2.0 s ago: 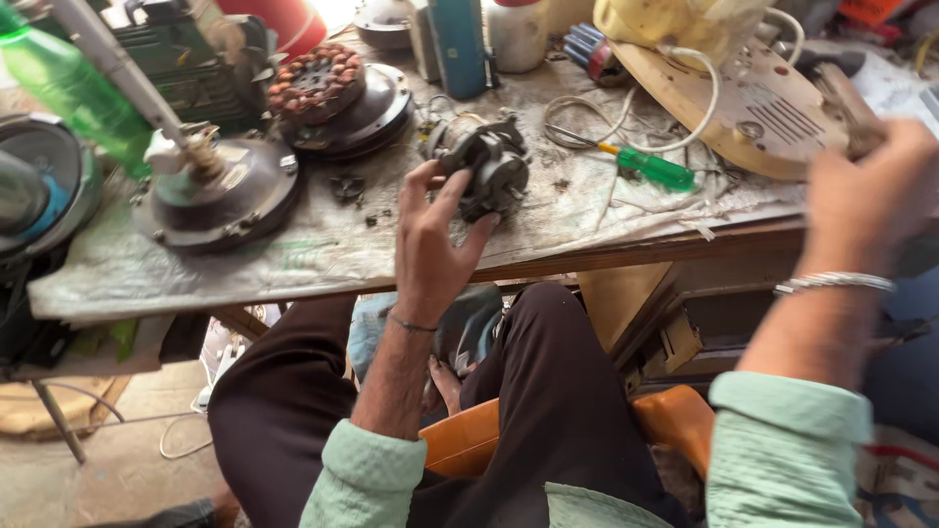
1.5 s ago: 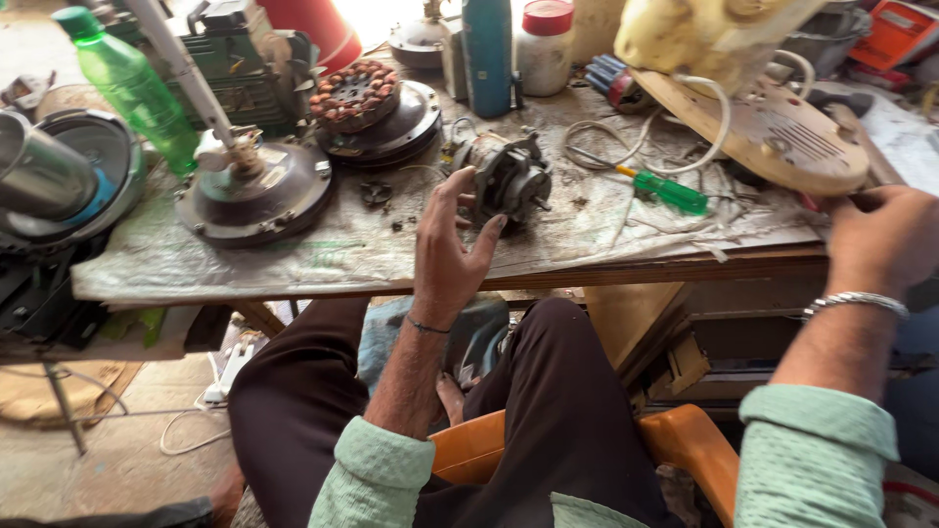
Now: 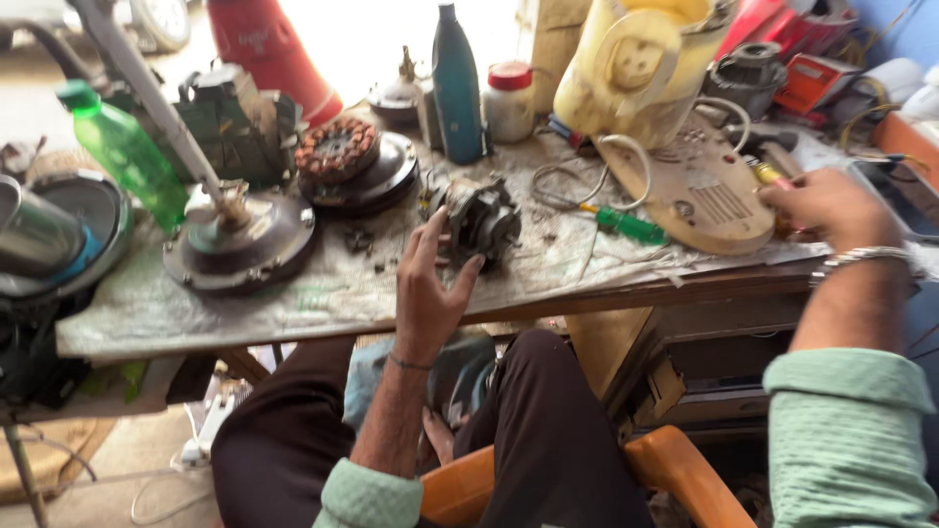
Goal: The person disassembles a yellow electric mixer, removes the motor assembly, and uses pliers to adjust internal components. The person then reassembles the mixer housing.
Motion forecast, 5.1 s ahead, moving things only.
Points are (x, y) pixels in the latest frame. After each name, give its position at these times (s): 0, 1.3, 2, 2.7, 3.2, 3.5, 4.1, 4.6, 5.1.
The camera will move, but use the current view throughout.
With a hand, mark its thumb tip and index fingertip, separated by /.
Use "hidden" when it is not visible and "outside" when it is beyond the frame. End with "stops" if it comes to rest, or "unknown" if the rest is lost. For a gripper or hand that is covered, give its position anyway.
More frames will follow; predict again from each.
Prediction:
pliers with red and yellow handles: (769, 177) (576, 193) (584, 183) (518, 295) (531, 267) (529, 266) (533, 260) (533, 260) (541, 271)
left hand: (477, 258)/(441, 207) (474, 250)/(445, 206) (481, 250)/(450, 207) (484, 251)/(448, 210) (494, 257)/(455, 212) (496, 254)/(453, 212) (494, 257)/(459, 212) (500, 247)/(458, 212) (511, 247)/(457, 206)
right hand: (758, 195)/(783, 211) (532, 213)/(531, 198) (543, 221)/(552, 204) (552, 343)/(527, 321) (573, 293)/(553, 300) (578, 275)/(564, 283) (586, 280)/(538, 266) (584, 286)/(559, 277) (592, 313)/(576, 290)

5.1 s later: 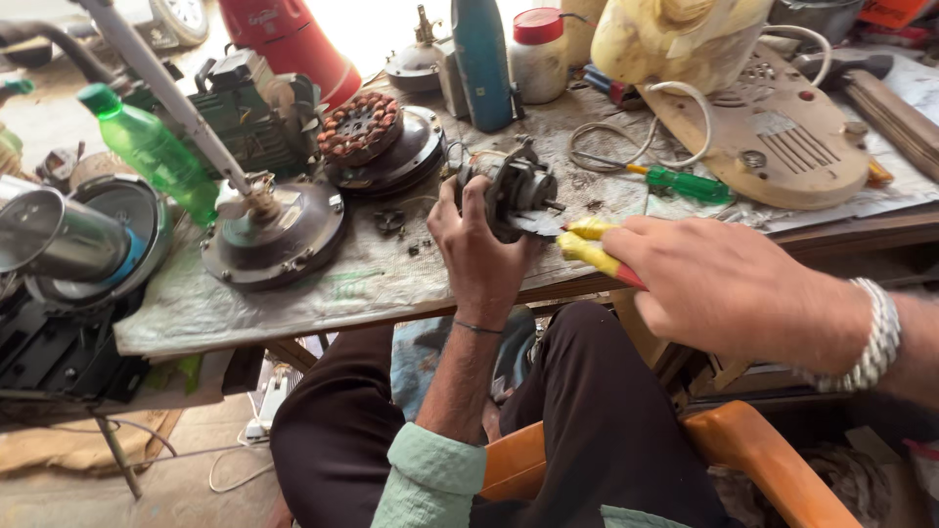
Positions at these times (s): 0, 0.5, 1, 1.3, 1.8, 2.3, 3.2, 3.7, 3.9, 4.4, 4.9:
pliers with red and yellow handles: (585, 242) (597, 216) (592, 205) (593, 202) (594, 196) (595, 184) (602, 226) (614, 202) (607, 204) (606, 190) (602, 179)
left hand: (549, 217)/(488, 178) (555, 227)/(495, 177) (557, 234)/(493, 176) (517, 242)/(511, 143) (513, 242)/(504, 150) (518, 237)/(503, 151) (530, 246)/(504, 150) (532, 249)/(505, 154) (536, 248)/(505, 152) (523, 229)/(501, 151) (530, 246)/(501, 153)
right hand: (645, 285)/(626, 261) (660, 273)/(629, 235) (652, 244)/(620, 207) (653, 232)/(643, 154) (652, 222)/(632, 151) (649, 167)/(627, 128) (654, 238)/(635, 225) (699, 222)/(655, 217) (694, 223)/(646, 220) (690, 205)/(645, 202) (683, 190)/(638, 171)

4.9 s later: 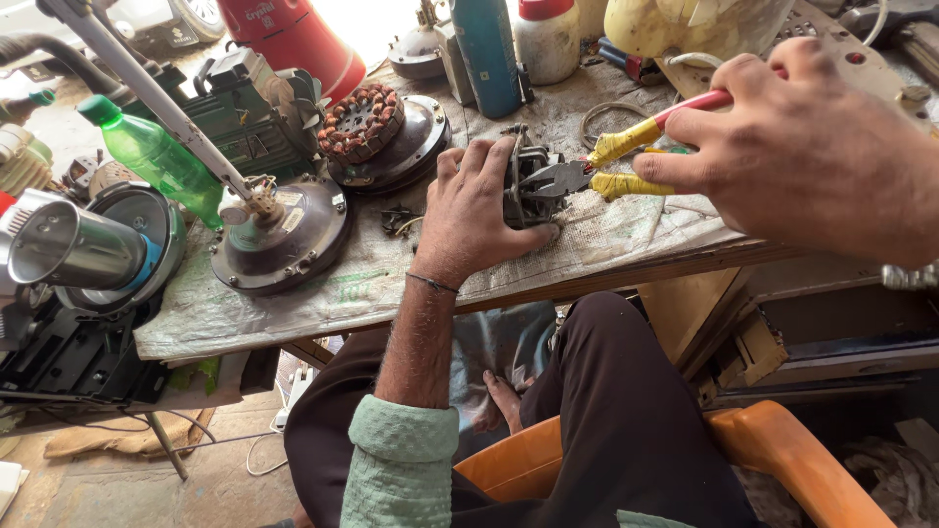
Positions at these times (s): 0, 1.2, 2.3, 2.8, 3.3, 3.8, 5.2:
small grey electric motor: (521, 182) (525, 182) (533, 165) (524, 171) stops
pliers with red and yellow handles: (618, 164) (553, 217) (561, 106) (552, 102) (515, 104) (526, 124) (530, 96)
left hand: (542, 238)/(508, 141) (545, 233)/(510, 138) (561, 219)/(519, 140) (556, 217)/(504, 159) (549, 228)/(496, 143) stops
right hand: (708, 173)/(656, 153) (568, 353)/(576, 245) outside outside/(581, 5) outside/(471, 21) (495, 34)/(510, 68) (503, 7)/(507, 15)

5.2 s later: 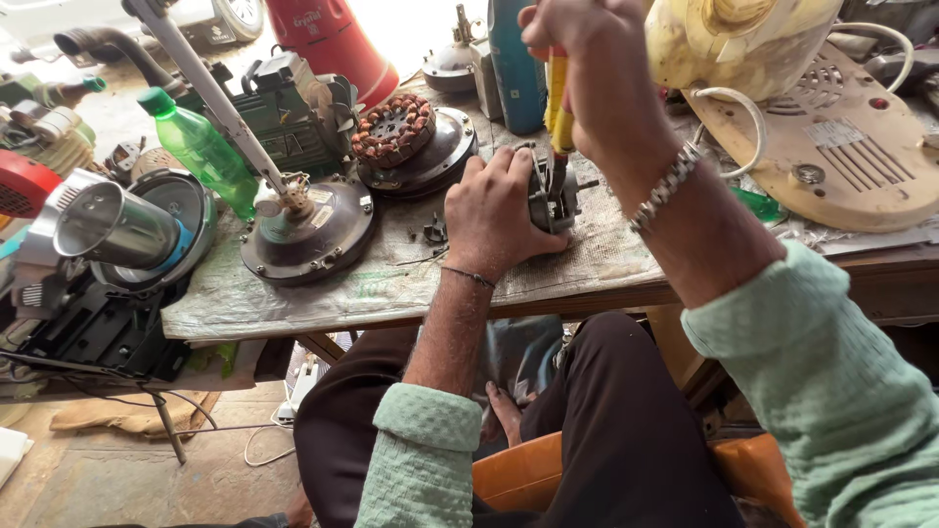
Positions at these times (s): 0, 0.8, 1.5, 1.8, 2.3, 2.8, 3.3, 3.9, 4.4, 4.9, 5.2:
pliers with red and yellow handles: (559, 117) (563, 209) (546, 136) (569, 281) (540, 138) (561, 169) (558, 319) (543, 124) (540, 136) (563, 284) (536, 136)
left hand: (561, 243)/(522, 161) (561, 231)/(523, 178) (556, 246)/(524, 166) (556, 230)/(524, 162) (555, 245)/(523, 162) (557, 245)/(525, 157) (525, 192)/(517, 150) (549, 247)/(517, 178) (556, 247)/(522, 171) (534, 206)/(519, 155) (554, 244)/(522, 163)
right hand: (541, 33)/(544, 40) (553, 203)/(551, 170) (514, 51)/(526, 70) (551, 288)/(549, 244) (508, 36)/(514, 34) (547, 126)/(554, 95) (534, 309)/(513, 281) (518, 75)/(523, 68) (509, 68)/(505, 58) (553, 285)/(537, 241) (487, 34)/(492, 25)

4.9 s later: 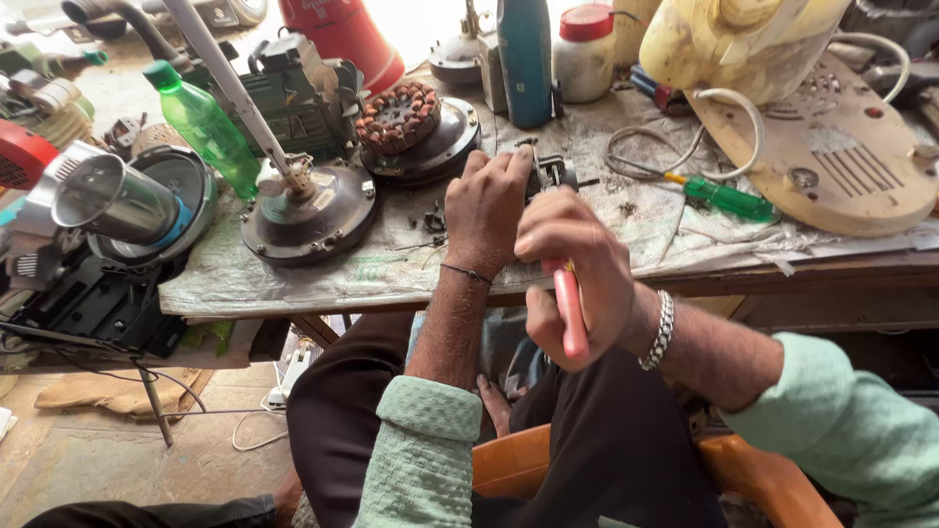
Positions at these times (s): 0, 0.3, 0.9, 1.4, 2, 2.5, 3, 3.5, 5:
small grey electric motor: (543, 179) (541, 191) (539, 194) (538, 193) (535, 196) (535, 194) (534, 194) (539, 187) (524, 207)
pliers with red and yellow handles: (562, 273) (541, 129) (582, 156) (583, 134) (589, 134) (593, 136) (567, 139) (553, 243) (659, 220)
left hand: (534, 200)/(522, 149) (553, 238)/(525, 156) (557, 240)/(523, 155) (548, 218)/(540, 145) (557, 217)/(541, 151) (564, 212)/(544, 152) (564, 218)/(546, 154) (560, 219)/(542, 151) (518, 226)/(522, 211)
right hand: (552, 275)/(539, 229) (498, 24)/(503, 15) (616, 63)/(646, 63) (623, 53)/(601, 50) (655, 72)/(641, 27) (653, 69)/(664, 46) (569, 70)/(564, 36) (532, 340)/(532, 339) (668, 251)/(699, 240)

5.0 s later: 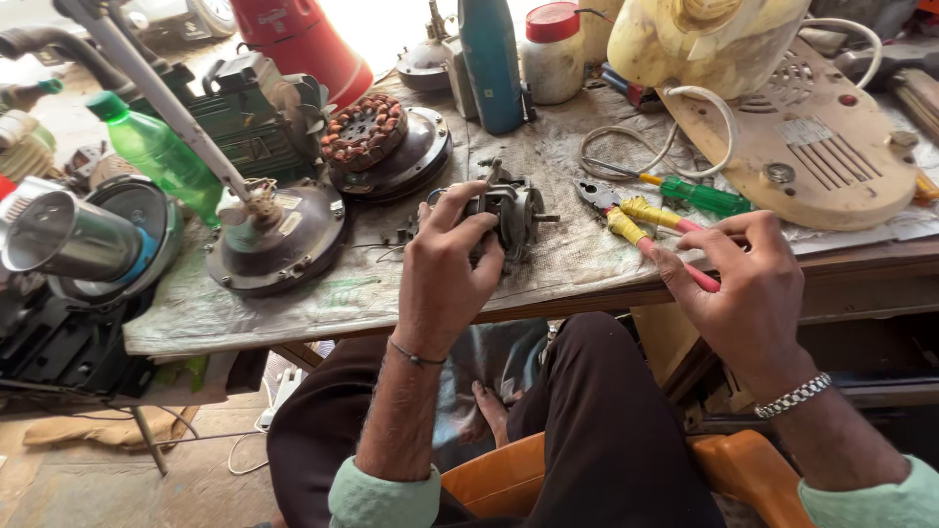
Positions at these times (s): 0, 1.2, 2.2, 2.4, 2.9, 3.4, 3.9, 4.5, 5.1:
small grey electric motor: (499, 217) (509, 209) (514, 211) (516, 213) (514, 213) (519, 211) stops
pliers with red and yellow handles: (638, 221) (633, 269) (598, 293) (602, 295) (616, 291) (609, 298) (601, 316) (584, 322) (607, 319)
left hand: (494, 237)/(496, 222) (517, 226)/(499, 184) (513, 257)/(514, 204) (510, 260)/(517, 213) (515, 264)/(519, 215) (519, 257)/(528, 209) (512, 251)/(517, 208) (511, 259)/(498, 248) (519, 263)/(495, 256)
right hand: (649, 253)/(679, 240) (664, 309)/(667, 308) (681, 277)/(638, 326) (686, 286)/(643, 333) (693, 374)/(662, 336) (708, 314)/(654, 330) (688, 350)/(619, 327) (680, 332)/(634, 353) (704, 344)/(651, 355)

